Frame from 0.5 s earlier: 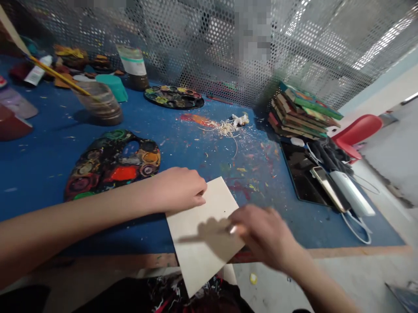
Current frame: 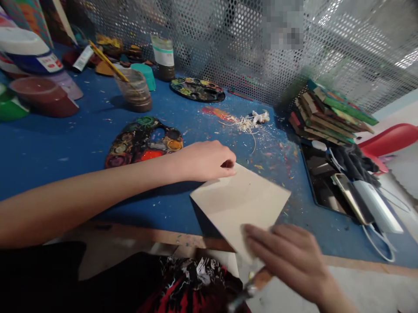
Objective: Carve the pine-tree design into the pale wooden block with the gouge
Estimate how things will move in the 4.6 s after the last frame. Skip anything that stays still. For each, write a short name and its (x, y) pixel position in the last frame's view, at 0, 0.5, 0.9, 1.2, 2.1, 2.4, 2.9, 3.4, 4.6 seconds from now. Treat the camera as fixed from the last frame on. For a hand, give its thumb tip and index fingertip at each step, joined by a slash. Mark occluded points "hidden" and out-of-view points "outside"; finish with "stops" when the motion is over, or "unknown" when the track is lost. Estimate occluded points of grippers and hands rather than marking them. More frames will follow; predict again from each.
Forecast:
pale wooden block: (240, 207) (238, 213) (216, 201) (213, 205) (205, 203) (207, 200) (211, 198) (211, 196) (205, 199)
wooden-handled gouge: (255, 284) (276, 153) (275, 140) (260, 146) (284, 158) (279, 218) stops
left hand: (234, 171)/(227, 174) (266, 216)/(261, 211) (210, 250)/(240, 209) (221, 243)/(239, 205) (236, 237)/(241, 200) (242, 229)/(252, 209) (244, 227)/(255, 211) (247, 230)/(255, 212) (241, 238)/(251, 224)
right hand: (266, 259)/(247, 245) (265, 165)/(267, 171) (257, 147)/(260, 146) (248, 159)/(247, 154) (272, 166)/(271, 159) (285, 230)/(278, 219) (284, 224)/(274, 212) stops

